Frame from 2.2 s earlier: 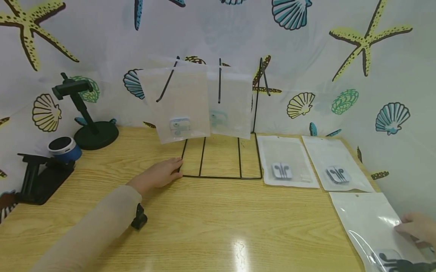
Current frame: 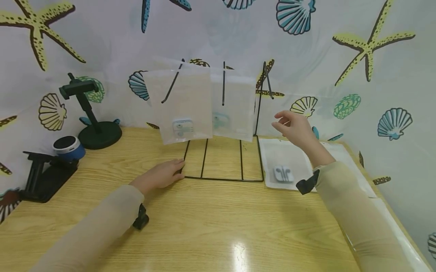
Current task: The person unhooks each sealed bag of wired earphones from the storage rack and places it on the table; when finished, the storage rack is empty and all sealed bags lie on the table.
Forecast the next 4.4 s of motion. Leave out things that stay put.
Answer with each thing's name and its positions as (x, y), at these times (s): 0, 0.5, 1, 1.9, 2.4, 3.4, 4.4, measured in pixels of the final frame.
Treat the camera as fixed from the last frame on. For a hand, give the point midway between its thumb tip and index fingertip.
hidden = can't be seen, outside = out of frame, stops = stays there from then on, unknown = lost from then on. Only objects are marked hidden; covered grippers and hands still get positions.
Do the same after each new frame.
sealed bag with mint green earphones: (230, 105) (230, 105) (230, 105) (228, 108) (228, 111) (230, 117) (232, 124)
right hand: (256, 122) (240, 113) (234, 106) (232, 111) (233, 107) (233, 113) (235, 119)

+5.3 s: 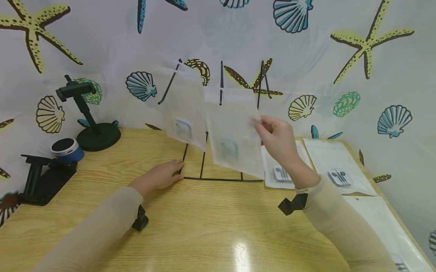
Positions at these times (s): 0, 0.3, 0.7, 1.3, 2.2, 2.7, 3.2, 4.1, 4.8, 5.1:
sealed bag with mint green earphones: (233, 131) (233, 132) (232, 136) (232, 142) (234, 160) (254, 173) (275, 189) hidden (310, 236) (311, 236)
right hand: (238, 124) (239, 124) (239, 127) (239, 131) (243, 143) (261, 154) (278, 167) unknown

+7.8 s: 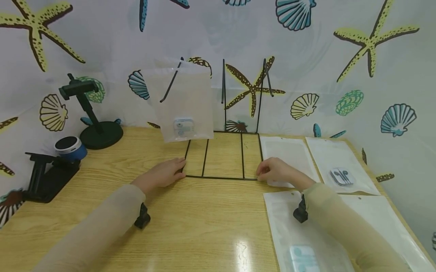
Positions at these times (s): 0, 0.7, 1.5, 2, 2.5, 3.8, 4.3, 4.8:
sealed bag with light blue earphones: (182, 104) (182, 104) (182, 104) (182, 104) (183, 104) (181, 109) (180, 113) (178, 122)

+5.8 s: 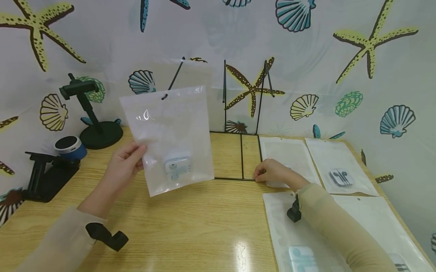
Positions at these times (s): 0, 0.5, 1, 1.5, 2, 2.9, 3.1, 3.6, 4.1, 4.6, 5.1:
sealed bag with light blue earphones: (172, 140) (172, 145) (196, 172) (217, 195) (223, 211) (220, 228) (221, 228) (228, 231) stops
left hand: (144, 142) (145, 149) (166, 169) (187, 184) (191, 195) (184, 213) (186, 213) (189, 217) (184, 211) (173, 177) (156, 130)

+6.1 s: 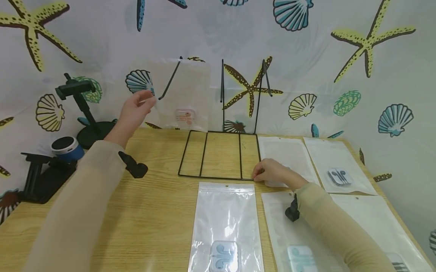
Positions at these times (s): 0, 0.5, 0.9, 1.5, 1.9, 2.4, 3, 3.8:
sealed bag with pink earphones: (182, 95) (182, 95) (183, 95) (182, 99) (182, 103) (180, 109) (174, 121) (169, 133)
left hand: (149, 99) (149, 94) (149, 95) (152, 100) (153, 101) (150, 106) (145, 115) (139, 125)

